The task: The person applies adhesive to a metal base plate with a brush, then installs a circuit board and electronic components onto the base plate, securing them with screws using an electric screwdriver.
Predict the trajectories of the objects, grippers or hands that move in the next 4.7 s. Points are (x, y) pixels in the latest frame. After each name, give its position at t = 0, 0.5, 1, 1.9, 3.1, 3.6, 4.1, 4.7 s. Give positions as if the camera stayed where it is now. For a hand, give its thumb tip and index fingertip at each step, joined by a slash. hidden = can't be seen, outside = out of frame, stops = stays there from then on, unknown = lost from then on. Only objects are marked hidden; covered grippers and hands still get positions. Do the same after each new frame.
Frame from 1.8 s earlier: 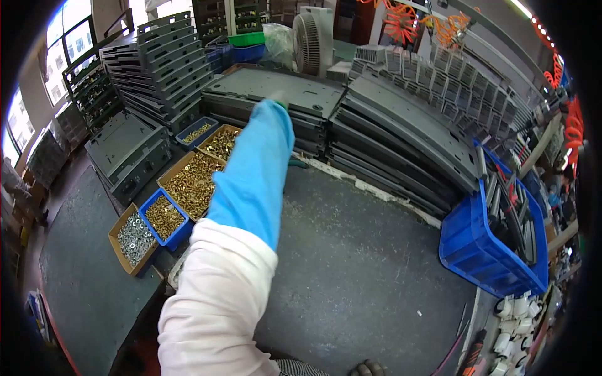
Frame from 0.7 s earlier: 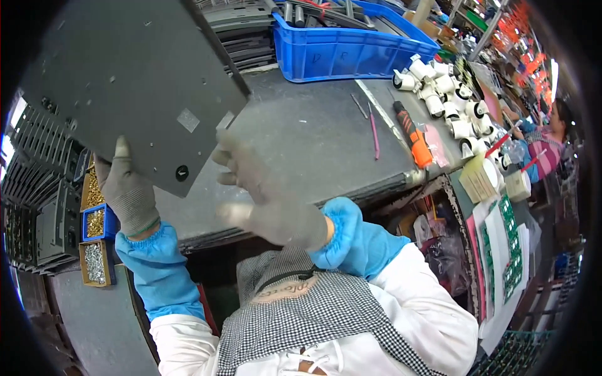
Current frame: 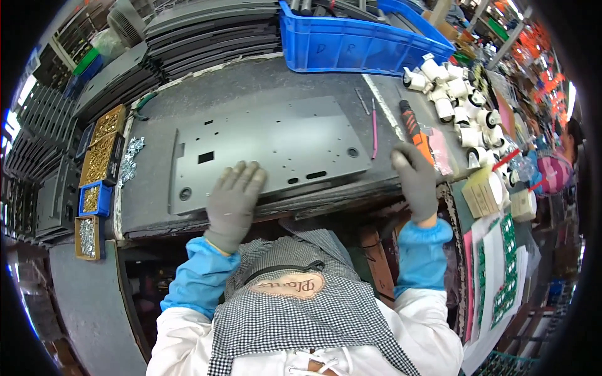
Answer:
thin metal screwdriver bit: (362, 102) (355, 97) (312, 122) (188, 211) hidden hidden hidden hidden
left hand: (248, 190)/(256, 171) (248, 189)/(258, 169) (247, 189)/(266, 164) (189, 213)/(206, 201) (197, 283)/(202, 279) (206, 313)/(202, 313) (211, 295)/(215, 291) (195, 194)/(189, 169)
right hand: (391, 159)/(388, 150) (360, 105)/(364, 100) (408, 96)/(408, 83) (211, 217)/(201, 206) (247, 218)/(242, 212) (245, 240)/(239, 231) (248, 244)/(240, 231) (385, 155)/(388, 144)

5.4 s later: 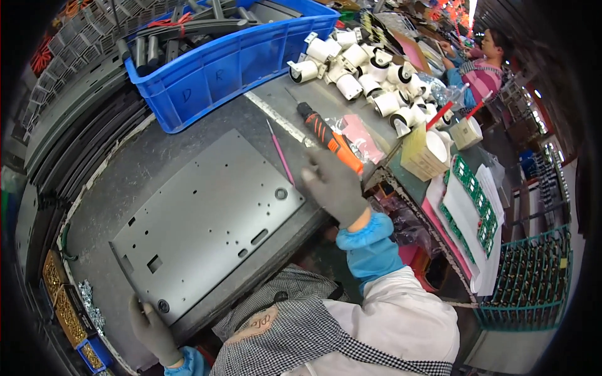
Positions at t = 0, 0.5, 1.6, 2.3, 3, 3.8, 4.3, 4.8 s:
gray metal base plate: (207, 221) (196, 224) (191, 234) (186, 241) (187, 241) (194, 241) (190, 241) (190, 237)
cardboard box with adhesive cup: (425, 152) (425, 152) (421, 144) (225, 119) (234, 113) stops
large red-handled brush: (439, 115) (439, 115) (423, 96) (202, 62) (205, 64) (205, 64) (205, 64) (212, 45)
orange electric screwdriver: (330, 138) (330, 138) (330, 138) (330, 138) (325, 138) (318, 138) (306, 162) (306, 162)
left hand: (143, 307)/(132, 298) (137, 307)/(125, 297) (135, 315)/(124, 305) (136, 320)/(124, 309) (142, 320)/(129, 309) (142, 322)/(131, 312) (139, 322)/(128, 311) (142, 320)/(130, 307)
right hand: (305, 172)/(307, 151) (354, 159)/(363, 137) (433, 157)/(441, 152) (243, 129)/(252, 116) (272, 122)/(269, 100) (317, 130)/(323, 115) (276, 118)/(281, 98) (219, 66)/(210, 45)

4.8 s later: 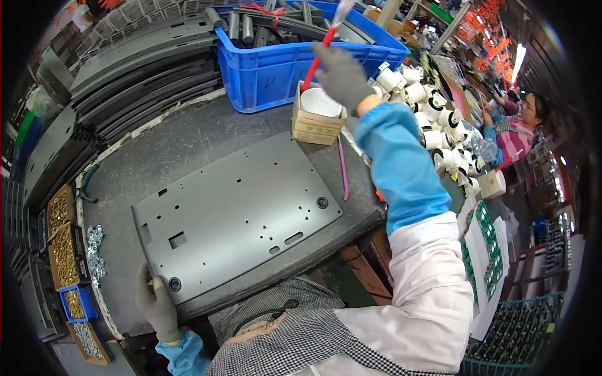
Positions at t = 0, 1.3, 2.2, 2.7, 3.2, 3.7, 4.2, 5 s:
gray metal base plate: (237, 214) (242, 216) (222, 216) (223, 217) stops
large red-handled brush: (323, 49) (358, 143) (228, 229) (254, 216) (243, 227) (268, 218) (257, 225) (271, 203)
right hand: (320, 69)/(316, 48) (344, 127)/(339, 115) (208, 256)/(212, 246) (226, 241)/(230, 238) (203, 260)/(211, 256) (235, 241)/(240, 238) (225, 251)/(228, 248) (239, 228)/(243, 230)

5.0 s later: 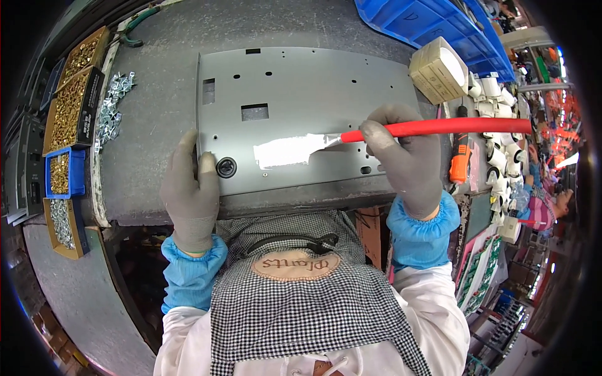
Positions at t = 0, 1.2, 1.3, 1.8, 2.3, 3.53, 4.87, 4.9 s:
gray metal base plate: (309, 117) (312, 110) (304, 111) (319, 119) (317, 115) (304, 97) stops
large red-handled brush: (428, 126) (514, 76) (507, 62) (489, 62) stops
left hand: (203, 158)/(194, 135) (191, 156)/(182, 133) (190, 159)/(180, 138) (206, 158)/(194, 137) (203, 154)/(182, 135) (476, 190)/(477, 160) (406, 143)/(399, 139) (405, 143)/(398, 139)
right hand: (366, 130)/(364, 135) (512, 77)/(509, 68) (501, 65)/(499, 57) (503, 126)/(504, 120) (475, 201)/(479, 194) (475, 180)/(473, 177) (461, 171)/(473, 156) (467, 179)/(474, 162)

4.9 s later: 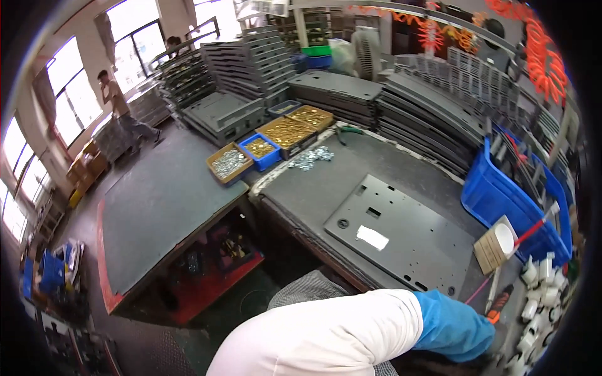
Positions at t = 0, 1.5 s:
left hand: (453, 320)/(450, 316) (481, 303)/(483, 299)

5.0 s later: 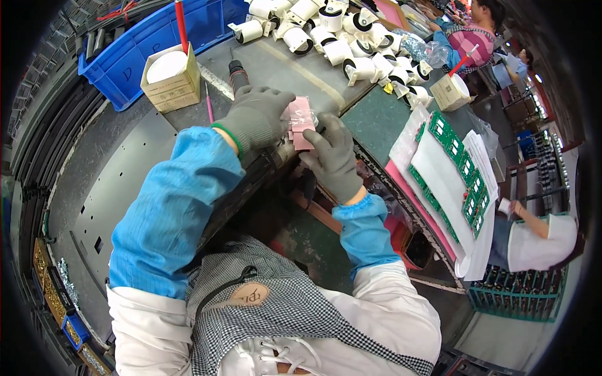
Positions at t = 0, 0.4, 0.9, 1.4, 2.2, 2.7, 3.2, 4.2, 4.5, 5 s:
pink rectangular pad: (304, 140) (309, 135) (303, 127) (118, 264) (117, 259) (120, 254) (121, 251) (119, 251) (123, 252) (115, 256)
thin pink brush: (209, 103) (209, 103) (209, 103) (209, 103) (209, 103) (209, 103) (209, 103) (165, 143) (157, 152) (73, 236)
left hand: (282, 125)/(287, 102) (170, 205)/(163, 168) (153, 261)/(141, 232) (112, 287)/(126, 266) (112, 267)/(108, 276) (116, 263)/(109, 270) (143, 274)/(122, 256) (144, 272)/(111, 253) (149, 273)/(121, 256) (138, 271)/(106, 256)
right hand: (307, 156)/(308, 134) (315, 149)/(320, 140) (323, 120)/(323, 111) (113, 243)/(116, 236) (126, 250)/(128, 244) (130, 245)/(133, 239) (177, 163)/(179, 152) (226, 95)/(223, 88) (160, 135)/(158, 103) (95, 234)/(103, 232)

